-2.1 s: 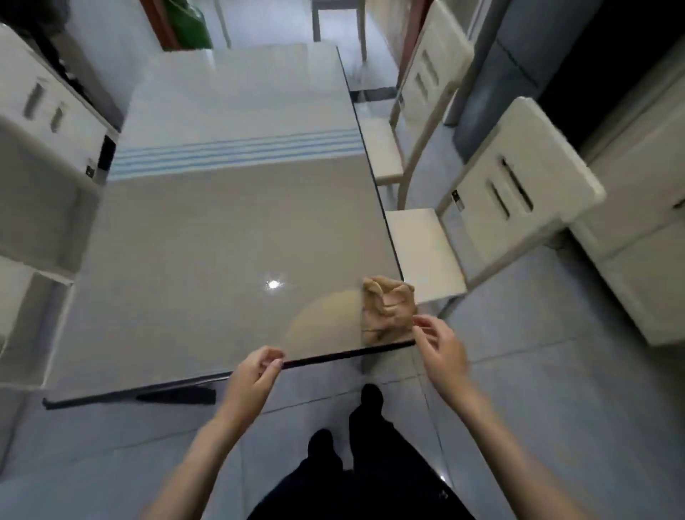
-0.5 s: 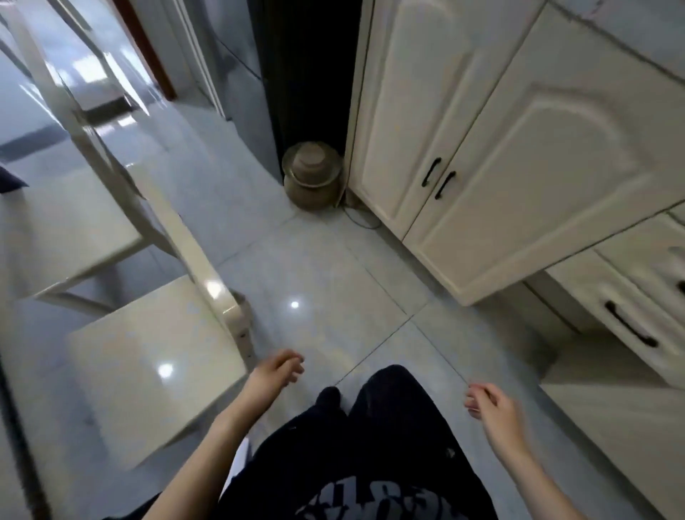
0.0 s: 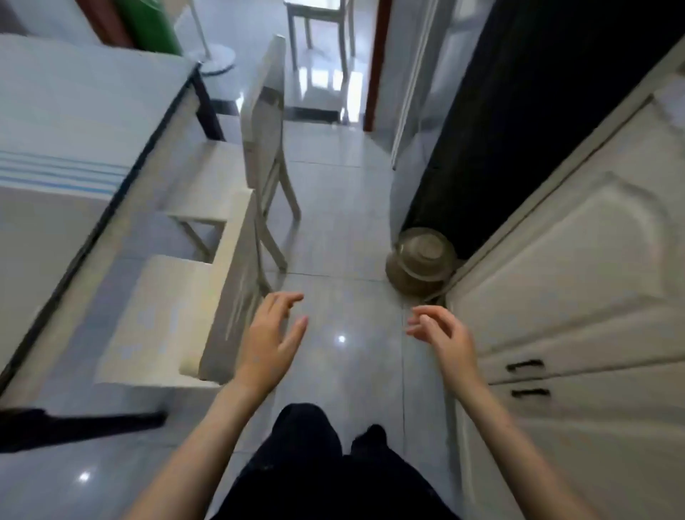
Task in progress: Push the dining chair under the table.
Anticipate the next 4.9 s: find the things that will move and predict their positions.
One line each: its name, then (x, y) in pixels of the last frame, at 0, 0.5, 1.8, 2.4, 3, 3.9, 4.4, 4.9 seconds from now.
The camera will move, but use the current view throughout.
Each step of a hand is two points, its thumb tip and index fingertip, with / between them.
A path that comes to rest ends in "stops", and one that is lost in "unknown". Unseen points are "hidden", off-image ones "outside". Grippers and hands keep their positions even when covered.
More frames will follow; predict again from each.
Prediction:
white dining chair: (203, 311) (203, 311) (176, 296) (149, 296) (119, 292) stops
left hand: (305, 314)/(305, 300) (227, 273)/(205, 283) (125, 280)/(150, 306) (61, 283)/(87, 303) (7, 284)/(33, 304) (169, 240)/(179, 243) (274, 247)/(282, 248) (271, 227)/(278, 227)
right hand: (421, 319)/(412, 317) (240, 232)/(222, 204) (168, 209)/(190, 211) (108, 208)/(137, 211) (64, 204)/(88, 208) (274, 178)/(269, 185) (409, 202)/(401, 205) (379, 148)/(374, 151)

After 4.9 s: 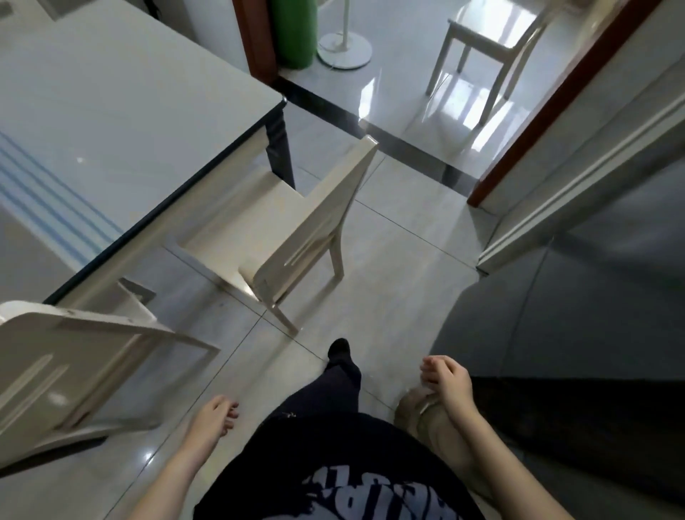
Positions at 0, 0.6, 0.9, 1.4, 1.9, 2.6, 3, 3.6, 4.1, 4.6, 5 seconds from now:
white dining chair: (284, 236) (284, 236) (284, 236) (280, 237) (264, 219) (242, 196) (233, 187) (237, 174) (245, 162) stops
left hand: (229, 404)/(237, 410) (226, 266)/(236, 266) (275, 211)/(272, 224) (250, 206)/(256, 239) (216, 187)/(231, 212) (169, 157)/(180, 178) (155, 149)/(166, 169) (174, 150)/(183, 170) (191, 150)/(203, 169) (212, 209)/(205, 207) (334, 365)/(336, 354)
right hand: (432, 362)/(422, 366) (405, 188)/(395, 186) (339, 149)/(333, 157) (311, 151)/(332, 160) (279, 127)/(306, 133) (232, 101)/(261, 106) (219, 94)/(250, 96) (237, 93)/(262, 98) (253, 93)/(274, 98) (250, 129)/(243, 130) (257, 230)/(266, 232)

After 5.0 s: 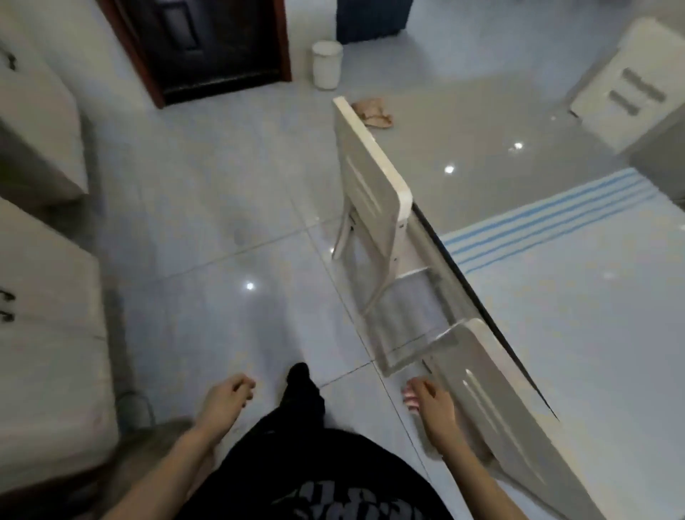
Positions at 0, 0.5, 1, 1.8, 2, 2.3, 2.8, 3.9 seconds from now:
left hand: (247, 389)/(255, 396) (147, 363)/(156, 367) (168, 227)/(176, 230) (169, 76)/(174, 78) (200, 49)/(203, 50) (240, 37)/(241, 42) (292, 13)/(292, 16) outside
right hand: (413, 385)/(406, 393) (323, 276)/(318, 281) (317, 204)/(312, 207) (289, 93)/(285, 92) (303, 87)/(297, 86) (327, 67)/(322, 66) (367, 41)/(363, 42) (496, 32)/(494, 29)

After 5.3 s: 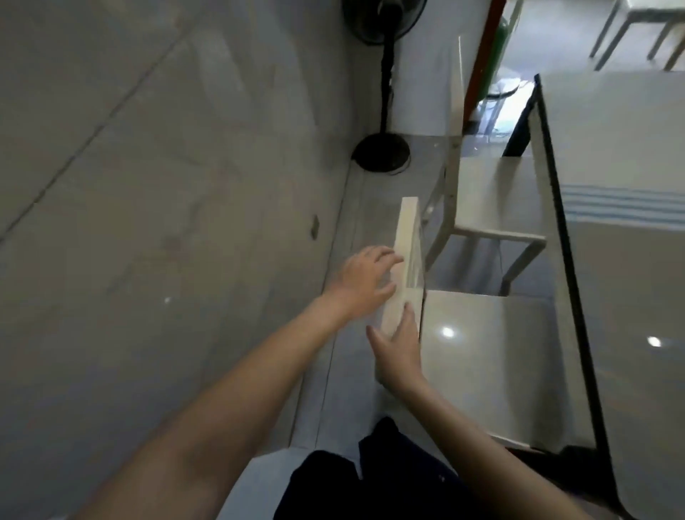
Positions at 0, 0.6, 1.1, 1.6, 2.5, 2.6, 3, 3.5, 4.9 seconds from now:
white dining chair: (444, 338) (437, 342) (448, 341) (456, 344) (489, 343) (489, 347) (507, 361) (516, 354) (521, 334)
left hand: (395, 281)/(395, 261) (424, 252)/(408, 251) (428, 247)/(410, 246) (439, 250)/(423, 251) (506, 249)/(479, 245) (514, 259)/(483, 255) (554, 278)/(522, 275) (575, 267)/(539, 263) (572, 253)/(551, 255)
right hand: (371, 325)/(407, 302) (377, 323)/(411, 297) (415, 294)/(397, 324) (419, 291)/(423, 321) (490, 292)/(485, 331) (503, 307)/(497, 347) (549, 332)/(546, 376) (565, 318)/(561, 359) (582, 316)/(562, 336)

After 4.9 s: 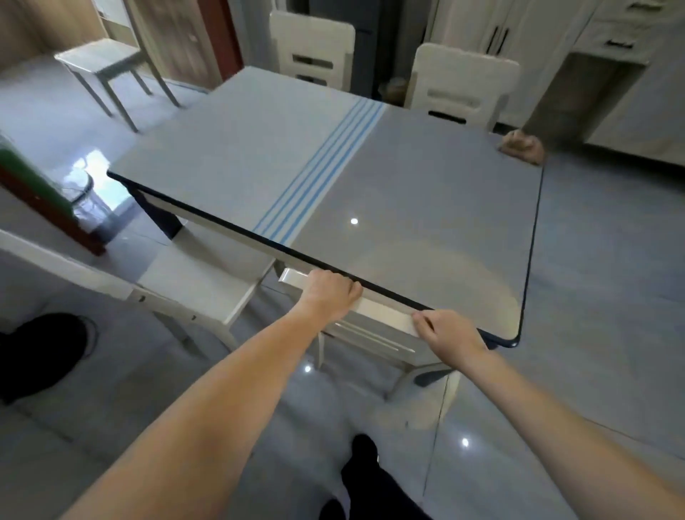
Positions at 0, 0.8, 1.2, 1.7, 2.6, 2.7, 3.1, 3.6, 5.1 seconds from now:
white dining chair: (366, 327) (344, 314) stops
white dining chair: (177, 287) (177, 287) (177, 287) (177, 287) (172, 279) (174, 279) (176, 282) (176, 268) (222, 256)
left hand: (350, 281)/(342, 296) outside outside outside (3, 224)/(7, 239) (6, 225)/(2, 239) (8, 219)/(16, 230) (13, 183)/(15, 197) (112, 165)/(100, 174)
right hand: (413, 311)/(425, 335) (313, 390)/(311, 401) (233, 384)/(234, 393) (80, 295)/(68, 301) (26, 262)/(79, 261) (31, 255)/(84, 269) (73, 246)/(80, 279) (69, 223)/(56, 243) (158, 181)/(160, 201)

